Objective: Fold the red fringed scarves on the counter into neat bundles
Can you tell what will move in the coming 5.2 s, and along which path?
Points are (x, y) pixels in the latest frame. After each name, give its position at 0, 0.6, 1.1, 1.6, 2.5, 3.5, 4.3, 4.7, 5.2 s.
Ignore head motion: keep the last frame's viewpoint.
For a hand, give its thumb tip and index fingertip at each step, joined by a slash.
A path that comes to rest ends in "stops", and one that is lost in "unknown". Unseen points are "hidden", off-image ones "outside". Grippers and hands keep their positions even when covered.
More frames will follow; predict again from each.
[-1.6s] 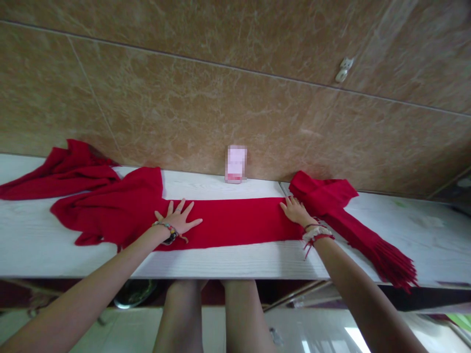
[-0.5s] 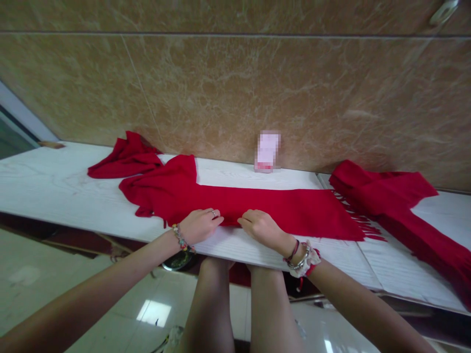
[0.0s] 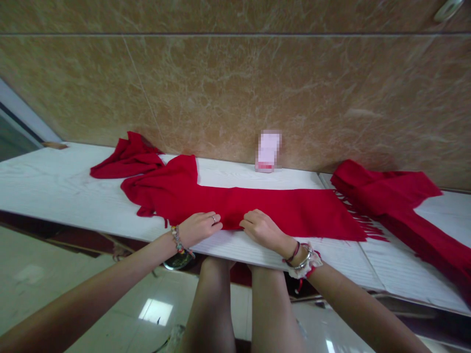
red fringed scarf: (228, 207) (225, 209) (223, 209) (222, 207) (217, 209) (223, 210) (238, 210) (238, 209) (234, 204)
left hand: (213, 226)/(215, 229) (196, 228)/(221, 230) (210, 218)/(216, 210) (208, 226)/(216, 203) (205, 230)/(210, 194) (214, 233)/(215, 199) (228, 208)/(223, 190) (234, 195)/(236, 187) (240, 189)/(239, 191)
right hand: (242, 224)/(245, 230) (246, 232)/(241, 233) (238, 220)/(232, 212) (240, 212)/(235, 198) (225, 201)/(220, 191) (229, 230)/(235, 199) (280, 201)/(282, 190) (266, 218)/(264, 202) (240, 225)/(237, 223)

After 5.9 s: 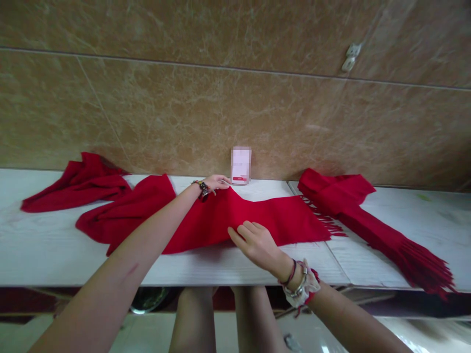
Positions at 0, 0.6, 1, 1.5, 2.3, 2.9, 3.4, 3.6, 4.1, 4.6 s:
red fringed scarf: (217, 216) (253, 217) (261, 228) (261, 228) (246, 235) (228, 213) stops
left hand: (231, 189)/(230, 185) (290, 179)/(294, 175) (291, 196)/(297, 195) (292, 194)/(299, 191) (274, 213)/(269, 199) (277, 220)/(271, 203) (277, 220)/(271, 203) unknown
right hand: (235, 234)/(230, 231) (327, 217)/(319, 218) (326, 231)/(319, 233) (329, 230)/(313, 224) (285, 206)/(284, 196) (306, 210)/(301, 201) (307, 214)/(301, 210) (307, 208)/(304, 203) (301, 203)/(302, 203) (308, 202)/(304, 194)

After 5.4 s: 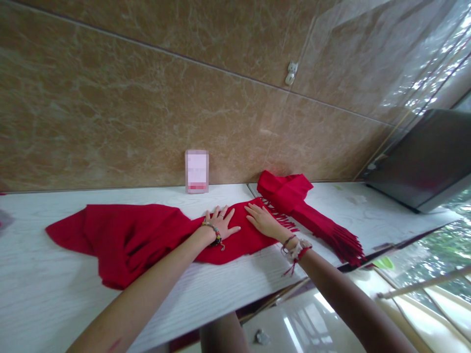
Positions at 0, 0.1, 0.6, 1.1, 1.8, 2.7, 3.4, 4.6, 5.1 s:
red fringed scarf: (184, 230) (184, 231) (185, 229) (187, 229) (192, 230) (194, 238) (177, 236) (176, 236) (181, 237)
right hand: (249, 214)/(244, 206) (256, 217)/(252, 208) (250, 229)/(246, 216) (251, 232)/(249, 213) (241, 208)/(240, 196) (229, 212)/(226, 204) (215, 226)/(209, 215) (209, 257)/(196, 232) (214, 221)/(207, 215)

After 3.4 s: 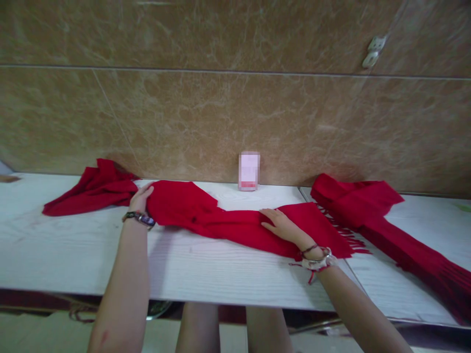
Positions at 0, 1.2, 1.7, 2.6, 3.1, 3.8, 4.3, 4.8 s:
red fringed scarf: (230, 225) (230, 224) (233, 226) (231, 228) (232, 218) (233, 210) (242, 213) (241, 216)
left hand: (154, 188)/(155, 183) (200, 199)/(203, 197) (211, 207)/(213, 199) (211, 204)/(211, 206) (207, 197)/(209, 196) (213, 207)/(223, 200) (234, 222)/(238, 204) (229, 208)/(235, 200)
right hand: (262, 223)/(257, 213) (256, 250)/(245, 224) (262, 219)/(256, 212) (254, 212)/(250, 204) (256, 197)/(254, 201) (241, 237)/(236, 222) (255, 219)/(250, 207) (256, 231)/(244, 202)

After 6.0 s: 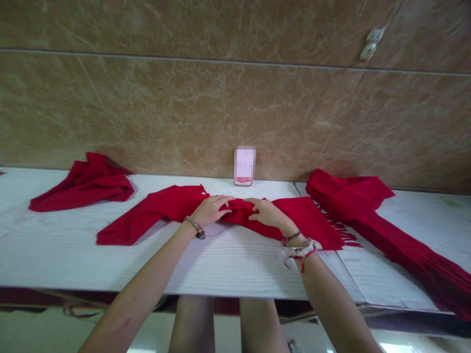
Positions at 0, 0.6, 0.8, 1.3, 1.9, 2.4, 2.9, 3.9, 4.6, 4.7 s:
red fringed scarf: (237, 211) (238, 209) (238, 210) (231, 212) (230, 204) (222, 195) (227, 207) stops
left hand: (229, 209)/(235, 199) (214, 200)/(220, 200) (208, 199)/(215, 197) (218, 211)/(219, 208) (206, 199)/(216, 192) (145, 181)/(154, 175) (164, 188)/(167, 175) (207, 211)/(219, 188) (199, 209)/(211, 195) (199, 205)/(209, 194)
right hand: (249, 218)/(241, 201) (261, 221)/(265, 222) (263, 220)/(265, 220) (239, 213)/(236, 212) (248, 200)/(251, 205) (260, 189)/(263, 195) (253, 201)/(255, 205) stops

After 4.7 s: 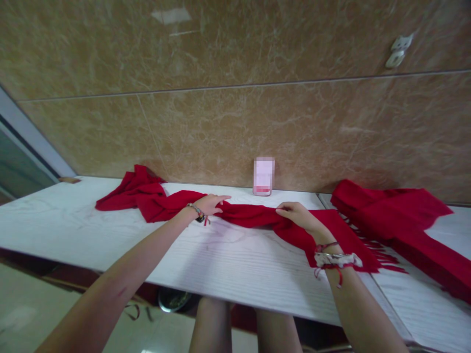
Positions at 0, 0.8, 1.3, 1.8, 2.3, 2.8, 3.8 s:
red fringed scarf: (250, 216) (248, 222) (248, 224) (245, 227) (243, 231) (243, 227) (244, 242)
left hand: (221, 212)/(230, 202) (208, 235)/(214, 225) (202, 223)/(207, 224) (206, 234)/(208, 233) (202, 237)/(208, 234) (195, 238)/(199, 240) (210, 214)/(210, 220)
right hand: (276, 211)/(276, 215) (265, 221)/(265, 225) (265, 225)/(264, 227) (263, 233)/(260, 234) (262, 237)/(258, 238) (263, 236)/(259, 241) (252, 248)/(248, 229)

